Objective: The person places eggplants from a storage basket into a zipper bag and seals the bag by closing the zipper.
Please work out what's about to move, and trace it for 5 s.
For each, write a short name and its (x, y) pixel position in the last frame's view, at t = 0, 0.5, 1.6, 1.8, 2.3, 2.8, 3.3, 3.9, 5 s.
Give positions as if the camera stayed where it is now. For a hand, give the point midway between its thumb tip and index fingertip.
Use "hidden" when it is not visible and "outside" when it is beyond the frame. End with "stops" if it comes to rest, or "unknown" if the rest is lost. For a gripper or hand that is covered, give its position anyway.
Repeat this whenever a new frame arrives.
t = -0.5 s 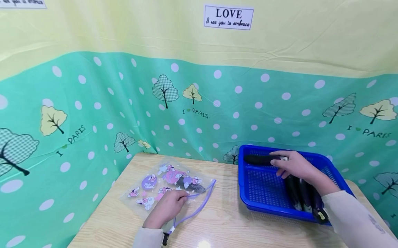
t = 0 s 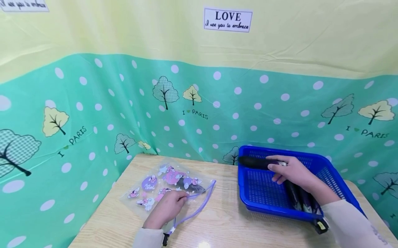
dark purple eggplant: (261, 163) (250, 173) (223, 197) (218, 202) (212, 206) (209, 204) (202, 200) (195, 196) (186, 184)
right hand: (267, 164) (256, 172) (228, 199) (223, 205) (217, 209) (212, 206) (207, 202) (198, 200) (195, 195)

